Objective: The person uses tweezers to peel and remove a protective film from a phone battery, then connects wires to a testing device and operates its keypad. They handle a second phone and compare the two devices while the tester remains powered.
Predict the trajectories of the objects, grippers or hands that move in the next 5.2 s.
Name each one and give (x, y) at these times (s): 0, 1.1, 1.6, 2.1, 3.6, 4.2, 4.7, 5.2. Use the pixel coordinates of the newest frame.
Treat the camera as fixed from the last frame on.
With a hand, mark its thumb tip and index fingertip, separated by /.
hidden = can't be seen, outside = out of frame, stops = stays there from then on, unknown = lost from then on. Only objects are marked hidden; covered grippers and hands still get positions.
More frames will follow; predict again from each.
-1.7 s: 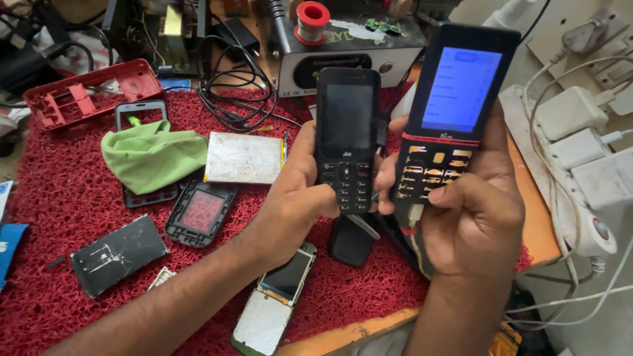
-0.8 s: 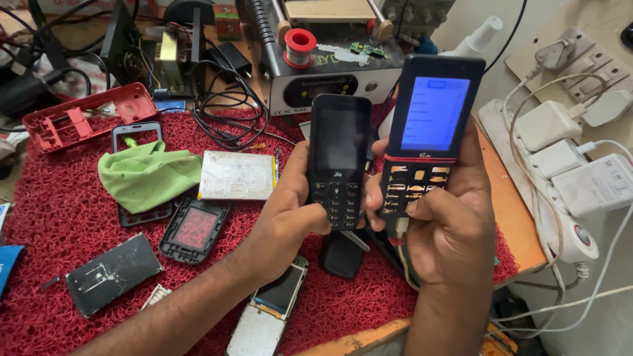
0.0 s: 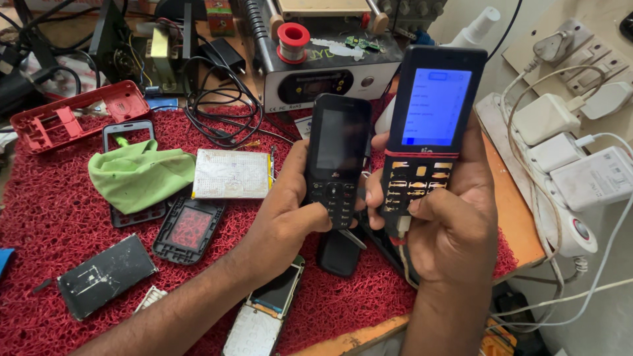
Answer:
black and red keypad phone with lit blue screen: (429, 133) (430, 136) (430, 137) (429, 137) (439, 136) (444, 142) stops
right hand: (416, 206)/(441, 99) (418, 212)/(445, 94) (417, 212)/(440, 97) (416, 213)/(441, 98) (431, 193)/(446, 103) (431, 197)/(436, 112) (432, 194)/(431, 117) (435, 195)/(432, 117)

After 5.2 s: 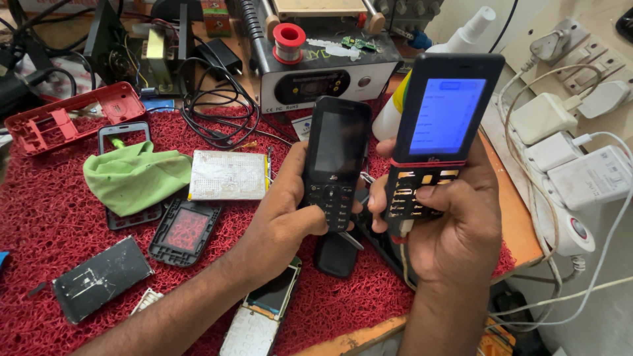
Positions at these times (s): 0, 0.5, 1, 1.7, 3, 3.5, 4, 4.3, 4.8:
black and red keypad phone with lit blue screen: (437, 139) (433, 141) (434, 143) (431, 146) (426, 149) stops
right hand: (431, 194)/(427, 116) (426, 194)/(415, 125) (429, 191)/(413, 134) (431, 192)/(411, 141) (426, 196)/(405, 140) (444, 176)/(407, 124) (450, 176)/(405, 125) (448, 176)/(403, 124) (431, 186)/(404, 132)

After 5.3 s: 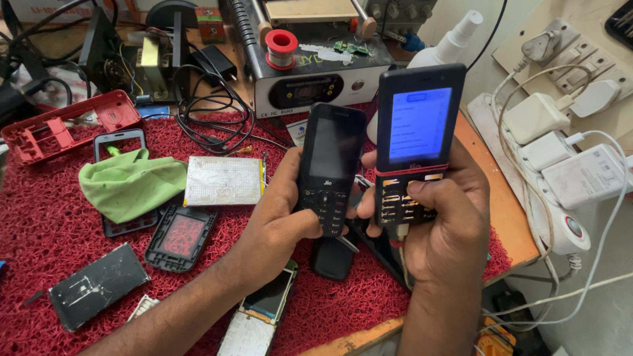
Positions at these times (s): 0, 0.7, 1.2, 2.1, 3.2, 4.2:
black and red keypad phone with lit blue screen: (416, 147) (416, 146) (416, 144) (411, 149) (412, 149) (469, 206)
right hand: (420, 186)/(398, 135) (441, 176)/(398, 126) (442, 178)/(399, 128) (436, 178)/(395, 131) (422, 193)/(393, 138) (488, 220)/(477, 193)

